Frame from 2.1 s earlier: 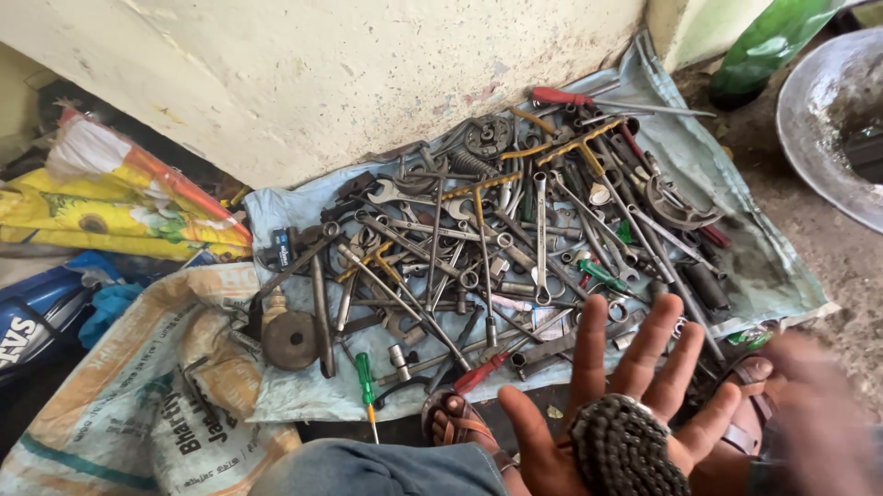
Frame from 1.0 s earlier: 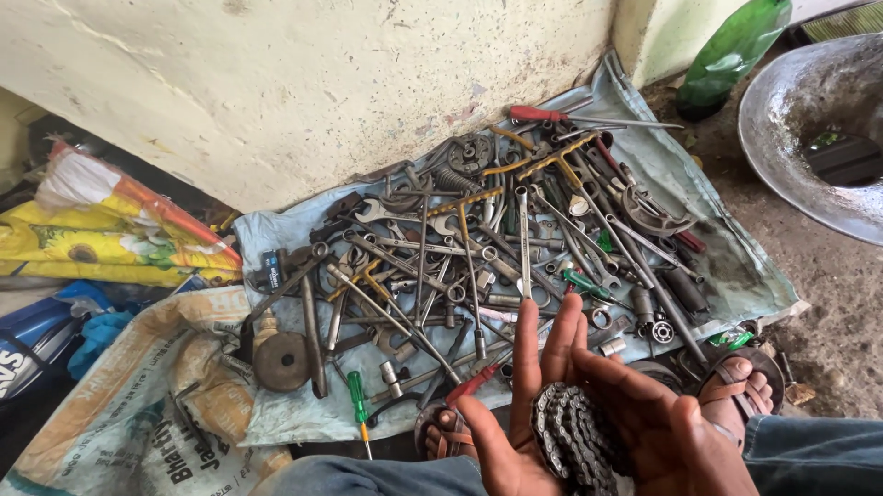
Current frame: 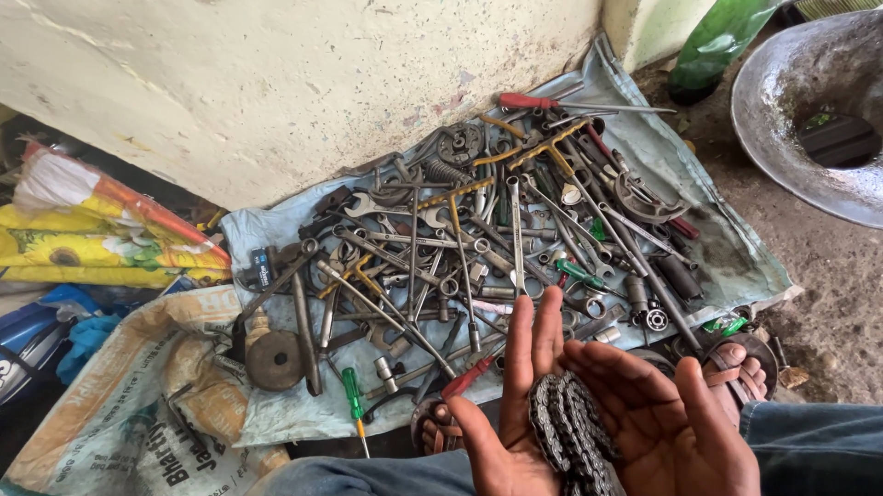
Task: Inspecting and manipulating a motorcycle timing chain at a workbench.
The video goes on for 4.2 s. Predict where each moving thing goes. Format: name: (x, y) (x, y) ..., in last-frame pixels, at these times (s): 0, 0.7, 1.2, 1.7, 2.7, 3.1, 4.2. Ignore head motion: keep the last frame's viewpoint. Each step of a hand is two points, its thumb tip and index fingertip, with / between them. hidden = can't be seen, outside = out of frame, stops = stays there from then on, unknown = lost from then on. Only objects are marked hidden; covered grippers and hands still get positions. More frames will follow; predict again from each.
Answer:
shiny silver timing chain: (555, 433) (555, 426) (556, 429) (561, 428) (539, 429) (534, 429) (527, 428)
dark greasy timing chain: (582, 427) (584, 426) (590, 417) (612, 398) (652, 387) (653, 389) (674, 397)
left hand: (442, 400)/(524, 303) (442, 396)/(523, 304) (437, 397)/(522, 307) (435, 398)/(517, 302) (403, 405)/(479, 296) (398, 408)/(477, 297) (389, 407)/(470, 296)
right hand: (698, 353)/(596, 353) (695, 345)/(593, 349) (687, 344)/(590, 346) (680, 343)/(586, 331) (761, 329)/(628, 305) (778, 334)/(631, 311) (807, 335)/(650, 311)

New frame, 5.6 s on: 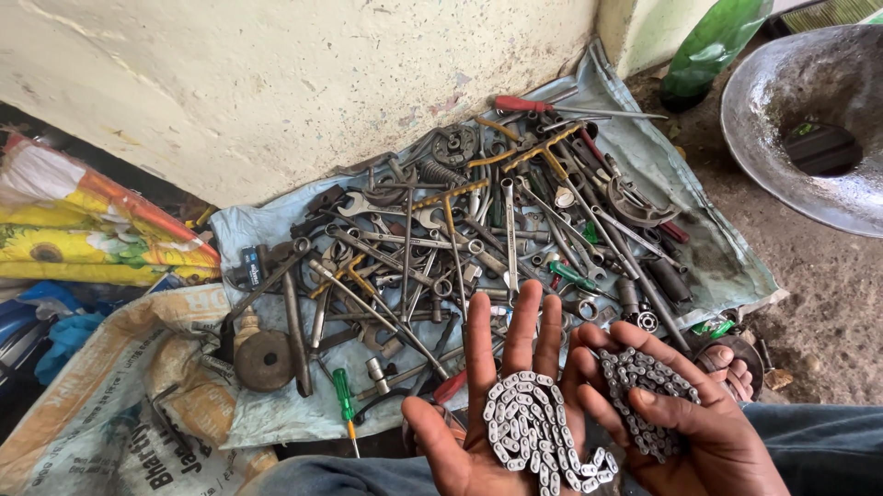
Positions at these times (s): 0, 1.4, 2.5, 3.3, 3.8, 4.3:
shiny silver timing chain: (534, 428) hidden (567, 372) (571, 380) (605, 394) (613, 397)
left hand: (397, 407)/(479, 295) (438, 268)/(449, 241) (450, 354)/(518, 269) (457, 361)/(524, 274) (497, 370)/(593, 305) (506, 378)/(618, 312)
right hand: (640, 389)/(619, 333) outside unknown

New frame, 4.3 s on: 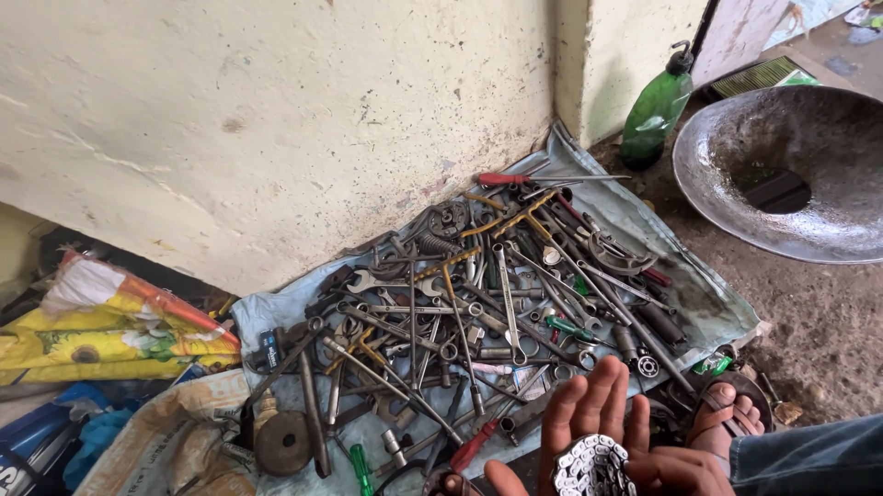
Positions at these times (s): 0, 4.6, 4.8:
left hand: (487, 458)/(579, 381) (673, 491)/(591, 394) (664, 491)/(601, 396)

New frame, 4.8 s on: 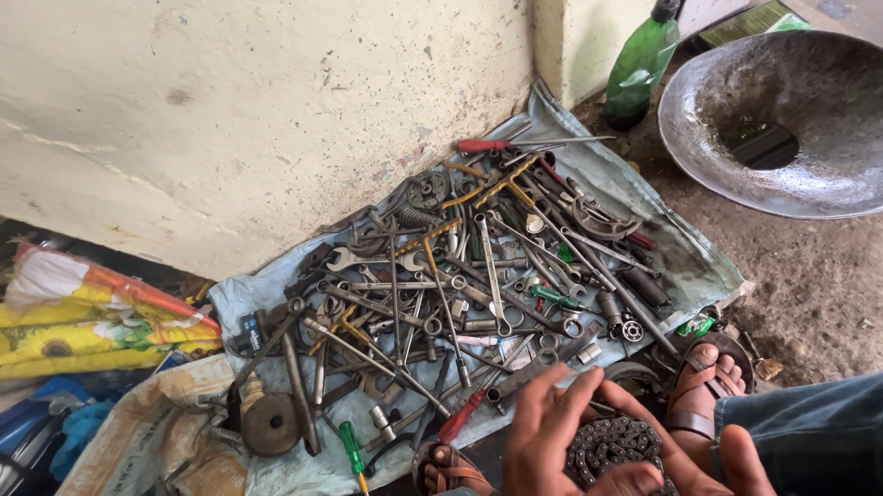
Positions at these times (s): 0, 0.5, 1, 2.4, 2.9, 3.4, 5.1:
dark greasy timing chain: (615, 451) (634, 446) (655, 438) hidden (646, 445) hidden hidden
left hand: (650, 473)/(586, 371) (538, 406)/(545, 370) (612, 447)/(585, 386) (671, 451)/(640, 440) (576, 416)/(545, 363) (522, 401)/(616, 375) (516, 393)/(589, 350)
right hand: (730, 414)/(602, 403) (745, 405)/(616, 384) (747, 401)/(638, 384) unknown

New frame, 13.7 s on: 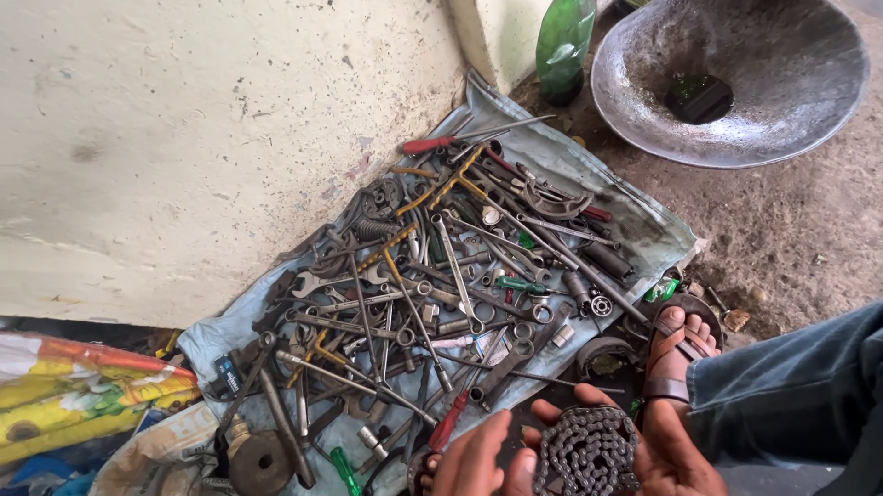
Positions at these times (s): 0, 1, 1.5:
left hand: (526, 452)/(502, 413) (484, 430)/(438, 388) (492, 420)/(440, 378)

